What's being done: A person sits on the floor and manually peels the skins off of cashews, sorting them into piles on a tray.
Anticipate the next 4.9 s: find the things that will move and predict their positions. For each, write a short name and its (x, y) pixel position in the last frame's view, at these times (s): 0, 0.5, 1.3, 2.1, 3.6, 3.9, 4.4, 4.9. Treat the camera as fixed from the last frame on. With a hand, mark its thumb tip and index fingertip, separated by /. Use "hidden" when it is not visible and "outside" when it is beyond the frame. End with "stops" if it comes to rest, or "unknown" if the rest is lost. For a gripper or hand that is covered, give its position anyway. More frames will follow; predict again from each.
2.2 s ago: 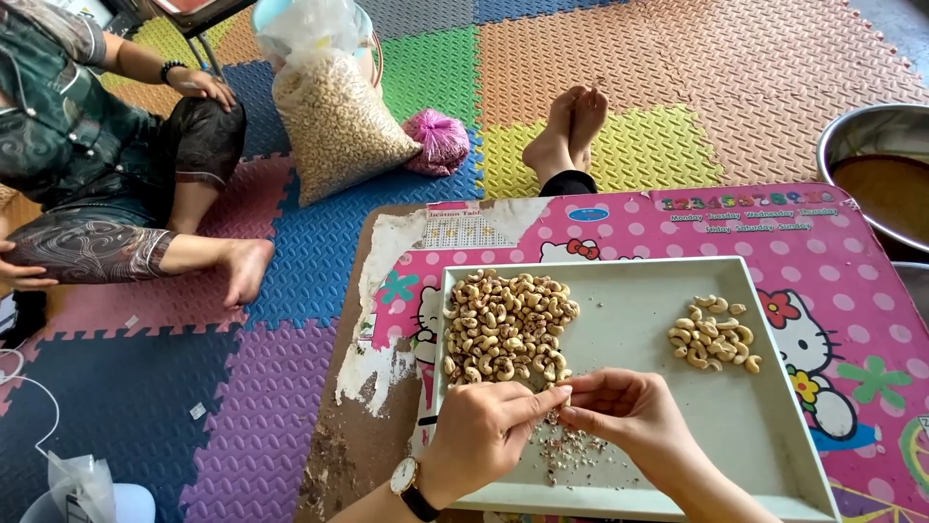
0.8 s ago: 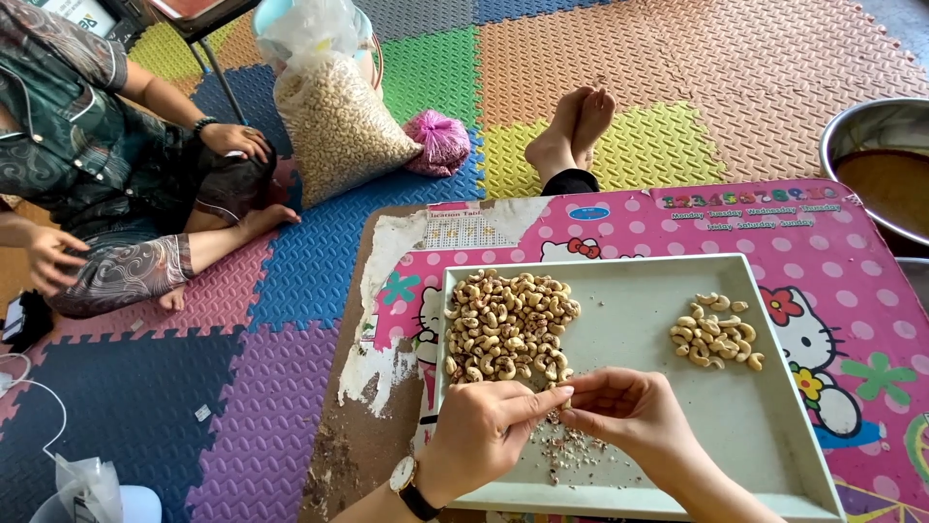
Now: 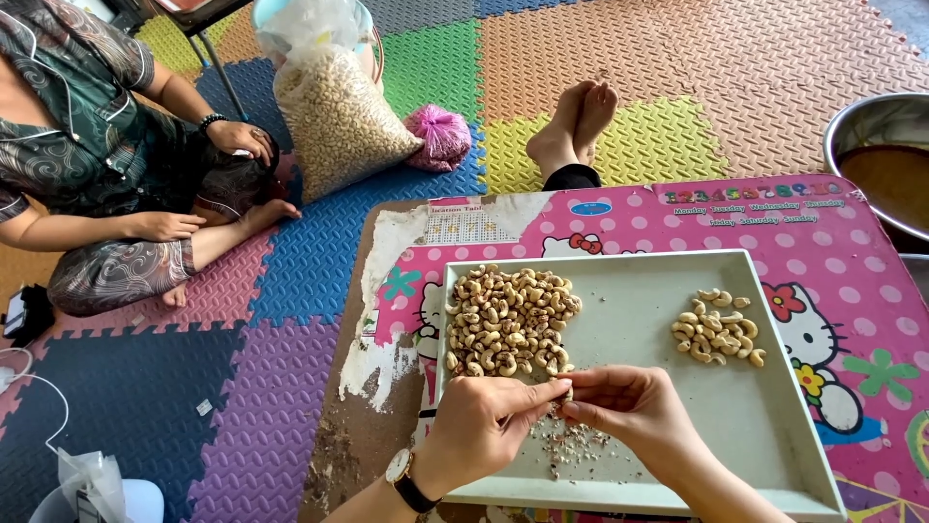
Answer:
small black-handled peeling knife: (428, 414) (430, 417) (429, 417) (501, 407) (430, 424) stops
left hand: (543, 410)/(567, 386) (537, 413)/(567, 388) (534, 414)/(568, 389) (537, 396)/(536, 403) (536, 426)/(570, 389) stops

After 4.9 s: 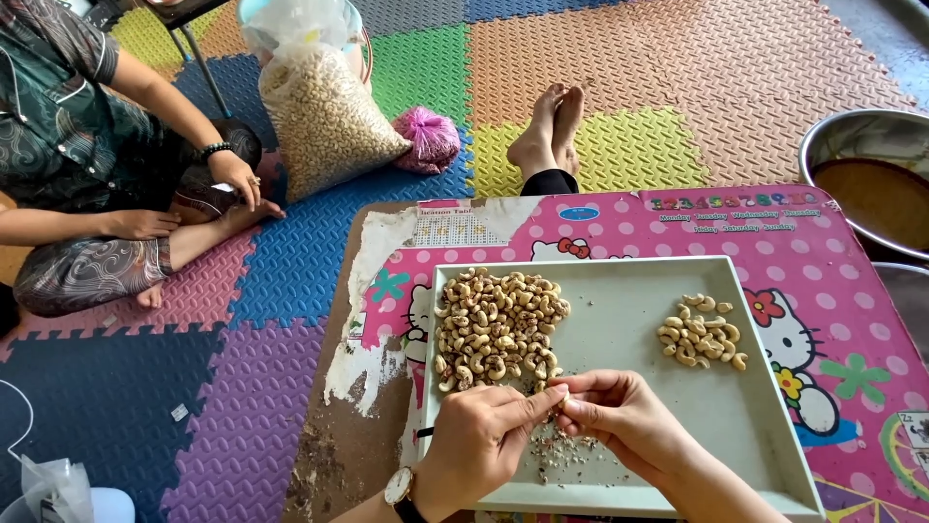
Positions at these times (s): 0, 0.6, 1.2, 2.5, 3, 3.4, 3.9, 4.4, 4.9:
left hand: (529, 421)/(564, 392) (533, 415)/(564, 386) (532, 420)/(564, 386) (537, 418)/(564, 392) (539, 418)/(562, 390) (535, 416)/(561, 385) (535, 414)/(561, 391) (534, 412)/(560, 384) (534, 409)/(553, 369)

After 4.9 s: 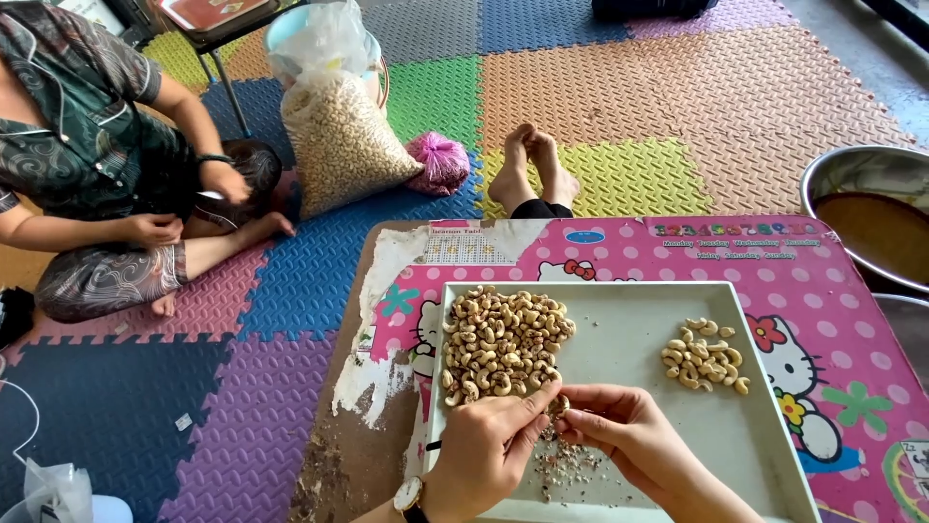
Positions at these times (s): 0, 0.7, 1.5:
left hand: (539, 422)/(558, 382) (535, 425)/(566, 396) (533, 424)/(567, 399)

